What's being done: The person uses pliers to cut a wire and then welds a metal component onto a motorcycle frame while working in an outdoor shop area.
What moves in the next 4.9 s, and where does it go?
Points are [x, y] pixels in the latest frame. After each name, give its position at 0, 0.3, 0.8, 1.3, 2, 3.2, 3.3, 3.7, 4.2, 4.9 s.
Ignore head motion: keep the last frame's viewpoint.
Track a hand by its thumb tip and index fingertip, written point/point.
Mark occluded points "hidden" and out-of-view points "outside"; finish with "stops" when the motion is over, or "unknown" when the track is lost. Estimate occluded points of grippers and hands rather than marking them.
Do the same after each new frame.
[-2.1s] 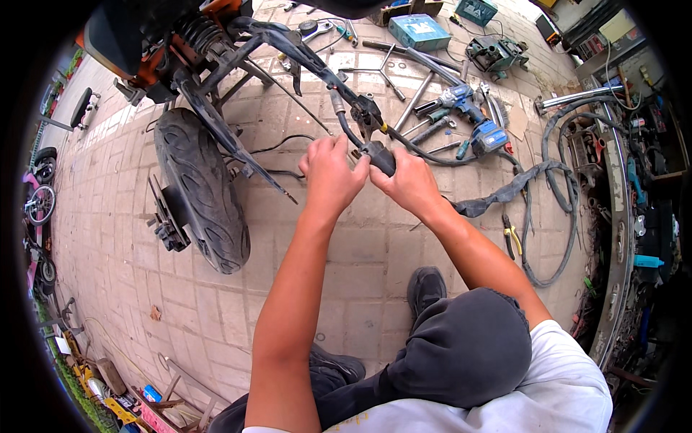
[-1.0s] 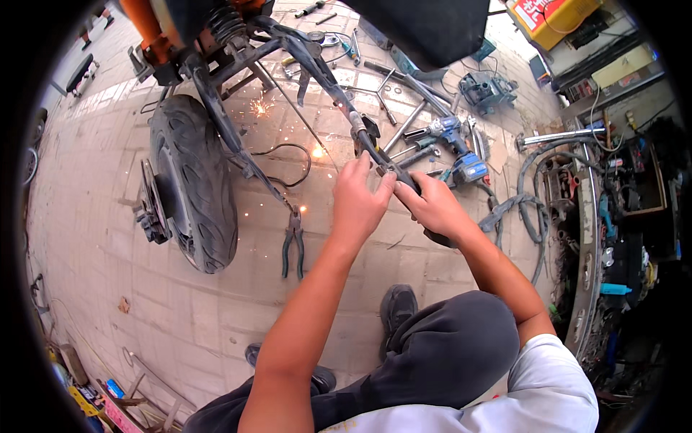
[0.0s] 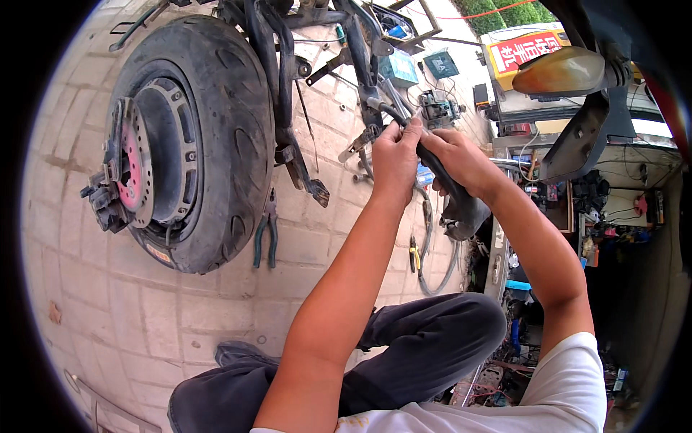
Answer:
black welding torch with hose: [430, 162] [424, 168] [420, 172] [421, 174] [425, 176] [428, 166] [427, 166] [426, 168] [440, 148] [434, 145]
left hand: [414, 118]/[418, 137] [408, 122]/[413, 135] [404, 125]/[413, 129] [408, 130]/[412, 138] [408, 145]/[408, 151] [413, 126]/[414, 124] [411, 126]/[412, 125] [409, 127]/[411, 125] [467, 206]/[475, 203] [469, 193]/[486, 221]
right hand: [422, 132]/[423, 154] [414, 136]/[417, 159] [408, 140]/[409, 159] [412, 146]/[412, 163] [422, 154]/[418, 161] [417, 138]/[417, 155] [417, 138]/[416, 156] [416, 140]/[416, 157] [435, 123]/[429, 142] [406, 107]/[416, 131]

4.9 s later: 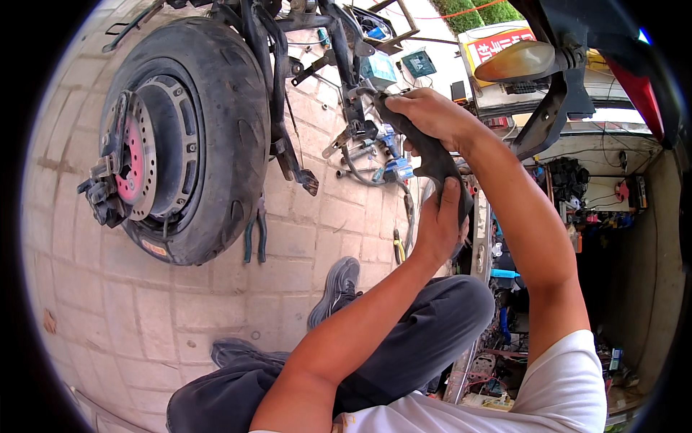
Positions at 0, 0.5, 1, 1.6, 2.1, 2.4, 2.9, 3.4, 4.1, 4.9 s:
black welding torch with hose: [414, 135] [412, 137] [406, 138] [404, 141] [404, 142] [405, 141] [410, 130] [413, 130] [413, 129] [408, 117]
left hand: [448, 177]/[465, 202] [442, 167]/[460, 213] [439, 173]/[459, 211] [437, 177]/[457, 213] [441, 181]/[458, 209] [441, 182]/[457, 216] [454, 174]/[467, 215] [453, 172]/[464, 209] [454, 172]/[464, 212] [450, 150]/[471, 197]
right hand: [388, 102]/[397, 124] [374, 105]/[391, 124] [370, 109]/[381, 124] [371, 113]/[385, 128] [372, 115]/[386, 130] [372, 112]/[382, 130] [386, 103]/[394, 122] [388, 103]/[394, 122] [388, 103]/[394, 122] [377, 92]/[385, 114]

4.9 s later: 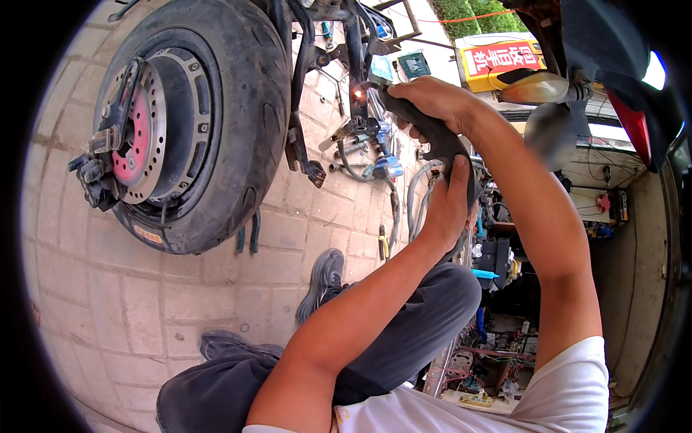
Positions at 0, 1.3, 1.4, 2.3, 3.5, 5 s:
black welding torch with hose: [418, 119] [406, 106] [406, 105] [408, 96] [392, 75] [402, 75]
left hand: [457, 154]/[470, 198] [432, 117]/[475, 162] [433, 116]/[473, 160] [434, 109]/[474, 158] [414, 80]/[468, 129] [427, 76]/[476, 126]
right hand: [390, 91]/[395, 113] [360, 83]/[376, 100] [359, 81]/[374, 98] [362, 83]/[373, 95] [355, 61]/[363, 75] [364, 65]/[367, 79]

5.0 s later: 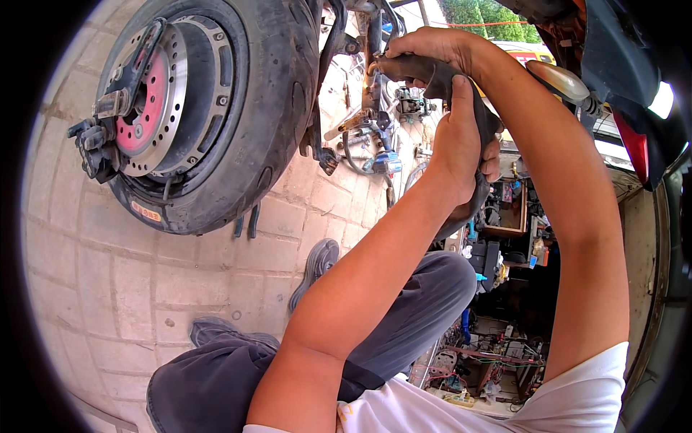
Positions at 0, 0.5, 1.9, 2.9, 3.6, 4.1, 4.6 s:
black welding torch with hose: [422, 70] [417, 64] [407, 61] [419, 68] [419, 71] [443, 95] [433, 155]
left hand: [449, 75]/[489, 127] [449, 71]/[491, 127] [430, 58]/[486, 107] [455, 75]/[494, 130] [459, 79]/[494, 135] [479, 141]/[480, 192] [427, 197]/[411, 182]
right hand: [384, 57]/[383, 70] [383, 51]/[386, 63] [366, 53]/[374, 66] [388, 51]/[395, 67] [389, 56]/[393, 68] [429, 67]/[423, 84] [443, 139]/[422, 135]

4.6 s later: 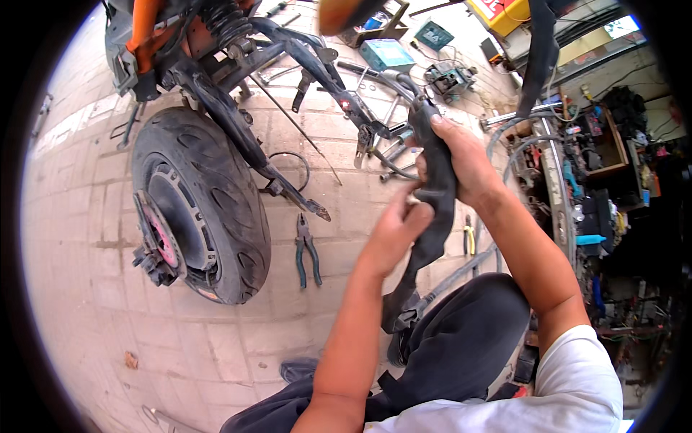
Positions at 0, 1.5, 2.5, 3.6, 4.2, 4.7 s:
black welding torch with hose: [432, 146] [406, 201] [397, 182] [390, 185] [384, 206] [345, 216]
left hand: [437, 205]/[428, 188] [400, 188]/[406, 194] [393, 147]/[391, 155] [390, 155]/[390, 161] [383, 182]/[381, 185] [345, 194]/[342, 196]
right hand: [434, 121]/[414, 127] [412, 209]/[398, 214] [396, 162]/[392, 190] [389, 169]/[386, 196] [381, 200]/[379, 214] [369, 287]/[368, 246]

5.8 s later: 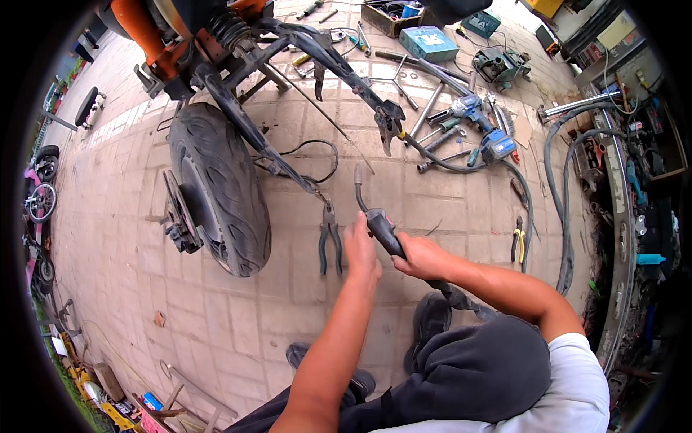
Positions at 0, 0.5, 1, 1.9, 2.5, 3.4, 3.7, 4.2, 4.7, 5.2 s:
black welding torch with hose: [384, 233] [383, 188] [375, 176] [373, 173] [373, 172] [371, 171] [372, 170] [361, 225] [365, 233] [374, 238]
yellow and black cutting pliers: [518, 240] [518, 240] [518, 240] [518, 240] [518, 240] [518, 240] [518, 240] [518, 240] [517, 235] [488, 173]
left hand: [362, 212]/[372, 215] [363, 161]/[369, 162] [359, 153]/[365, 149] [355, 153]/[370, 152] [358, 152]/[372, 152] [357, 152]/[370, 152] [358, 151]/[371, 152] [366, 209]/[366, 208] [375, 229]/[374, 225] [384, 243]/[384, 230]
right hand: [398, 260]/[404, 246] [384, 216]/[393, 177] [378, 203]/[391, 171] [374, 194]/[391, 173] [374, 196]/[389, 176] [373, 194]/[388, 173] [373, 194]/[388, 172] [390, 231]/[395, 211] [505, 248]/[517, 247] [467, 207]/[466, 189]

